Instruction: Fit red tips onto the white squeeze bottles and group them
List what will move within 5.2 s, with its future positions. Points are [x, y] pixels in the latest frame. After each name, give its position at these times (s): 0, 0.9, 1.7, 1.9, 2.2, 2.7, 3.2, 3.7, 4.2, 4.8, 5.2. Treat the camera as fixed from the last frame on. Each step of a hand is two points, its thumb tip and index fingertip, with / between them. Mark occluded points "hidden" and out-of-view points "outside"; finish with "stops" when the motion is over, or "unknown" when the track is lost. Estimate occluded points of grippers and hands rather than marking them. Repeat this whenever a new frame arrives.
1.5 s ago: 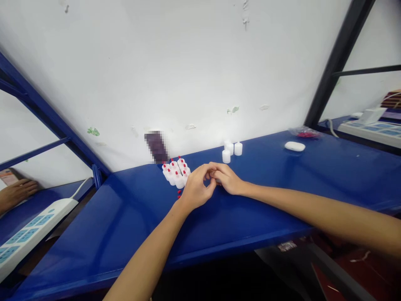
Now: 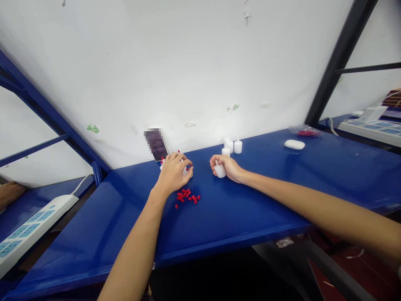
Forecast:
white squeeze bottle: [220, 170] [212, 173] [209, 173] [212, 173] [214, 178] [216, 177] [214, 177] [214, 176] [212, 173] [217, 172] [231, 141]
left hand: [192, 168]/[192, 166] [175, 175]/[175, 176] [192, 179]/[192, 179] [207, 170]/[205, 169] [211, 170]/[210, 169] [213, 172]/[212, 171] [211, 169]/[210, 169] [214, 174]/[213, 172] [204, 172]/[205, 169] [185, 168]/[186, 164] [186, 166]/[187, 161]
right hand: [217, 165]/[214, 165] [208, 176]/[203, 178] [205, 177]/[199, 171] [205, 175]/[203, 177] [210, 171]/[211, 181] [208, 167]/[212, 181] [207, 165]/[205, 176] [208, 170]/[210, 173] [208, 164]/[205, 163] [206, 178]/[209, 177] [231, 138]/[229, 136]

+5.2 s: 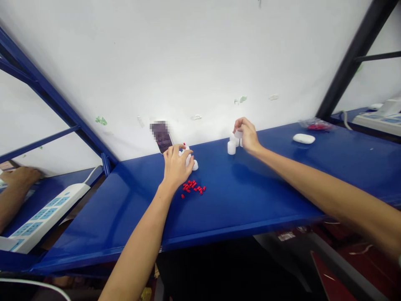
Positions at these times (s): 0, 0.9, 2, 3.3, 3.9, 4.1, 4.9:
white squeeze bottle: [231, 147] [225, 165] [223, 175] [220, 165] [223, 166] [223, 169] [220, 168]
left hand: [193, 158]/[193, 154] [209, 189]/[202, 189] [209, 162]/[210, 165] [211, 167]/[215, 165] [216, 167]/[218, 165] [219, 168]/[220, 167] [214, 162]/[215, 163]
right hand: [238, 131]/[236, 129] [221, 158]/[218, 158] [216, 169]/[214, 171] [216, 167]/[217, 170] [215, 168]/[211, 171] [214, 166]/[209, 173] [214, 158]/[216, 174]

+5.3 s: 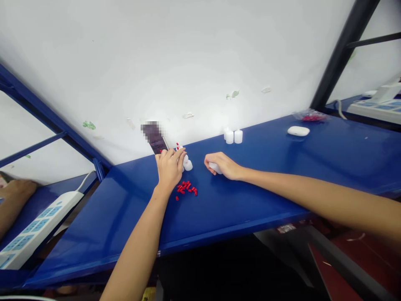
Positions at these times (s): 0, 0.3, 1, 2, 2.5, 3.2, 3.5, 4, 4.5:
white squeeze bottle: [215, 167] [215, 167] [217, 159] [206, 157] [200, 156] [208, 163] [207, 171] stops
left hand: [184, 154]/[185, 149] [185, 152]/[183, 147] [187, 157]/[184, 171] [162, 152]/[169, 160] [183, 177]/[185, 181] [192, 184]/[194, 185] [193, 181]/[195, 182] [192, 178]/[192, 182] [178, 199]/[182, 196]
right hand: [206, 157]/[210, 170] [206, 158]/[210, 169] [213, 163]/[211, 161] [189, 154]/[187, 156] [196, 161]/[195, 159] [204, 168]/[201, 169] [204, 173]/[202, 174] [206, 173]/[206, 174] [207, 174]/[206, 175]

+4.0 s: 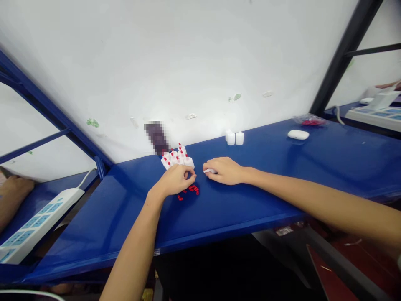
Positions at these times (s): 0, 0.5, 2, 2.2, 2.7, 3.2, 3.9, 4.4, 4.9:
left hand: [194, 177]/[193, 181] [180, 197]/[183, 195] [198, 175]/[200, 174] [198, 176]/[200, 175] [201, 175]/[202, 175] [209, 174]/[211, 173] [184, 169]/[181, 170] [193, 177]/[192, 180] [196, 176]/[197, 176]
right hand: [207, 173]/[207, 174] [208, 174]/[207, 175] [205, 174]/[207, 178] [206, 173]/[207, 178] [206, 171]/[207, 177] [204, 171]/[207, 175] [202, 173]/[208, 172] [210, 167]/[204, 166] [206, 171]/[202, 171]

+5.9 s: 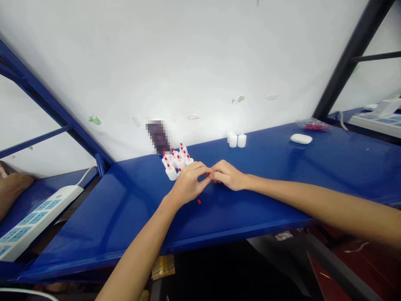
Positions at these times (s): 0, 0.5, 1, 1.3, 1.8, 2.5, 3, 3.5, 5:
white nozzle cap: hidden hidden hidden [197, 176] [200, 185] hidden hidden hidden hidden
left hand: [211, 176]/[214, 176] [183, 156]/[183, 157] [179, 159]/[178, 159] [183, 162]/[182, 167] [176, 177]/[179, 181] [177, 194]/[186, 183] [177, 191]/[184, 185] [180, 191]/[184, 191] [183, 170]/[179, 160]
right hand: [210, 176]/[219, 182] [207, 168]/[203, 169] [206, 170]/[202, 171] [205, 176]/[202, 175] [203, 181]/[198, 178] [193, 158]/[194, 160] [179, 165]/[178, 169] [185, 168]/[183, 167] [194, 165]/[192, 171]

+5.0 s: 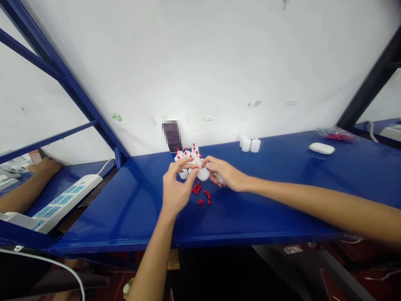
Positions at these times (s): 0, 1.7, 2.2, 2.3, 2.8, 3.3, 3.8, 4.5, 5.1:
white squeeze bottle: [255, 145] [256, 144] [255, 144] [256, 144] [261, 152] [261, 153] [264, 153] [275, 145] hidden
white nozzle cap: hidden hidden hidden hidden [272, 173] [272, 173] [263, 167] [265, 158] [255, 152]
right hand: [207, 166]/[204, 171] [257, 134]/[259, 130] [255, 136]/[256, 133] [255, 137]/[255, 133] [261, 144]/[260, 142] [260, 145]/[257, 142] [261, 145]/[259, 145] [261, 149]/[267, 152] [253, 156]/[251, 150]

